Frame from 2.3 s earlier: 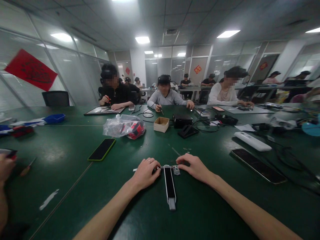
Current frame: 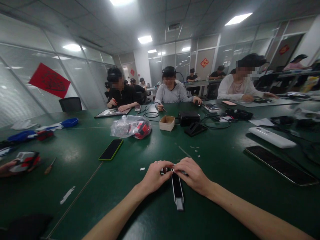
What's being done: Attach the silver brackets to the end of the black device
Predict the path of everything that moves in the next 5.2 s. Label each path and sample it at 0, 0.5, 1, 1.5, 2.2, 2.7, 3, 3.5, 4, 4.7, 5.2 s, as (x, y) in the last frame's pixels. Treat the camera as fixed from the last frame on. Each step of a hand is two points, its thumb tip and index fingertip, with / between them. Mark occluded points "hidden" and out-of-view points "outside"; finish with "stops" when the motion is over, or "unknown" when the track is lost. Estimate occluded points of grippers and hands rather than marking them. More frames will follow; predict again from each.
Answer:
left hand: (172, 173)/(174, 168) (170, 170)/(172, 167) (166, 168)/(167, 167) (166, 169)/(168, 166) (165, 168)/(168, 165) (166, 168)/(168, 167) (165, 168)/(168, 165) (165, 167)/(167, 164) (165, 168)/(168, 166) stops
right hand: (177, 171)/(174, 171) (178, 171)/(174, 170) (188, 159)/(185, 158) (184, 167)/(182, 167) (183, 168)/(181, 167) (182, 168)/(180, 168) (182, 168)/(179, 167) (199, 156)/(196, 153) (187, 163)/(186, 162) (183, 167)/(182, 168) (183, 167)/(181, 168)

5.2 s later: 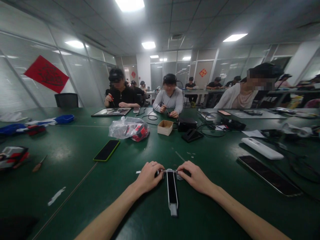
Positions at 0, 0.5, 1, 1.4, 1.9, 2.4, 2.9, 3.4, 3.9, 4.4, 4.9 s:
left hand: (162, 172)/(165, 172) (162, 172)/(165, 172) (162, 172)/(164, 172) (162, 172)/(165, 172) (162, 171)/(165, 172) (162, 171)/(165, 170) (161, 170)/(164, 167) (175, 181)/(174, 178) (165, 173)/(166, 172) (162, 173)/(163, 172) (162, 172)/(163, 172)
right hand: (180, 172)/(178, 173) (179, 170)/(178, 172) (179, 173)/(178, 173) (180, 170)/(178, 172) (183, 170)/(179, 171) (189, 161)/(185, 158) (191, 159)/(191, 160) (176, 178)/(174, 180) (179, 171)/(175, 172) (181, 169)/(180, 173) (180, 170)/(179, 173)

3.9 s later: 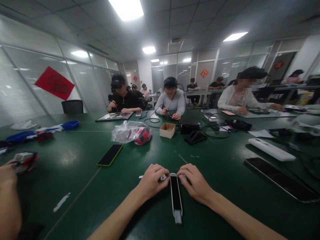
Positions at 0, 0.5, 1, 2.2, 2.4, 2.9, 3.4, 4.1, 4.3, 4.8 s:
left hand: (168, 177)/(169, 176) (165, 178)/(166, 177) stops

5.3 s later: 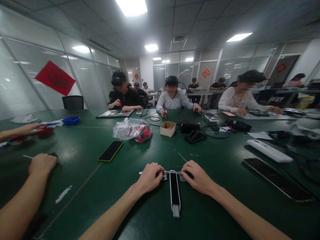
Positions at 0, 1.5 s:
black device with silver frame and brackets: (174, 191) (222, 150)
left hand: (162, 172)/(165, 174) (154, 167)/(158, 169)
right hand: (183, 172)/(182, 175) (220, 152)/(225, 149)

